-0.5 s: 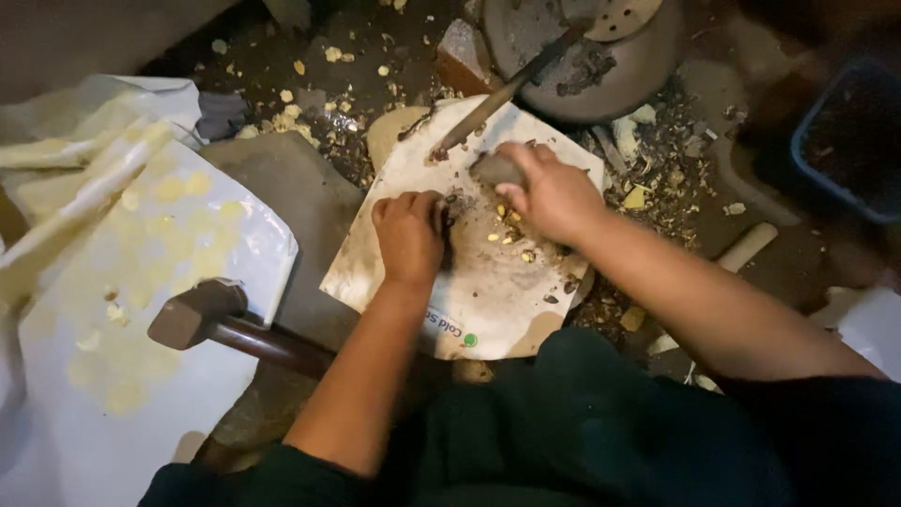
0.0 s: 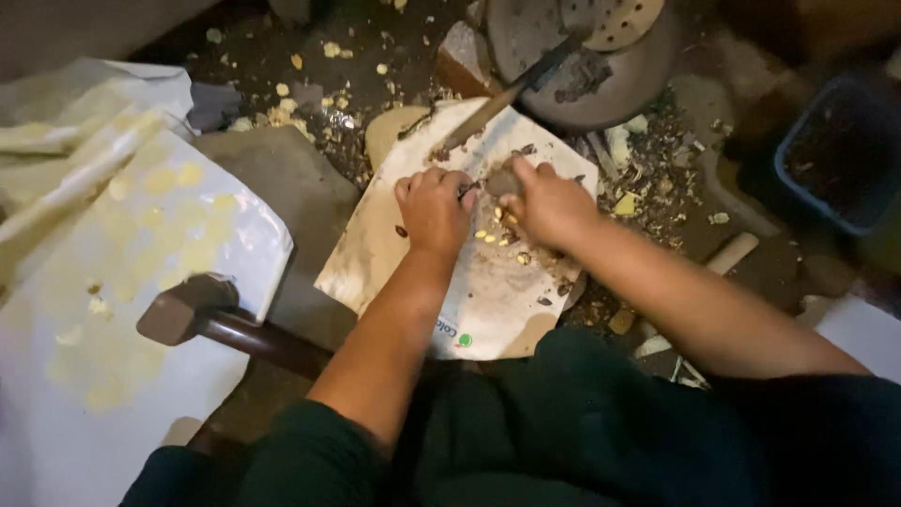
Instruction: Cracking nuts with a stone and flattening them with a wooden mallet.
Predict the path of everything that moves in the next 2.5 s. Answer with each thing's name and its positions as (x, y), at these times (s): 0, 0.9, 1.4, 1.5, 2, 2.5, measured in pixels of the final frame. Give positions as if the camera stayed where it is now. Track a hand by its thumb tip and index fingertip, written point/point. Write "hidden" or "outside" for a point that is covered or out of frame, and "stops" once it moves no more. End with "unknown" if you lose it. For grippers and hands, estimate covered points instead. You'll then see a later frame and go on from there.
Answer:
round grey stone: (504, 183) (500, 172) (565, 209) (570, 204) (543, 191) (539, 202)
left hand: (473, 195)/(466, 185) (449, 195)/(451, 190) (529, 222)/(538, 189) (523, 264)/(523, 242) (515, 271)/(505, 262) (515, 270)/(506, 263)
right hand: (513, 202)/(514, 168) (502, 192)/(507, 161) (566, 228)/(576, 194) (567, 220)/(578, 188) (545, 204)/(556, 170) (537, 222)/(550, 196)

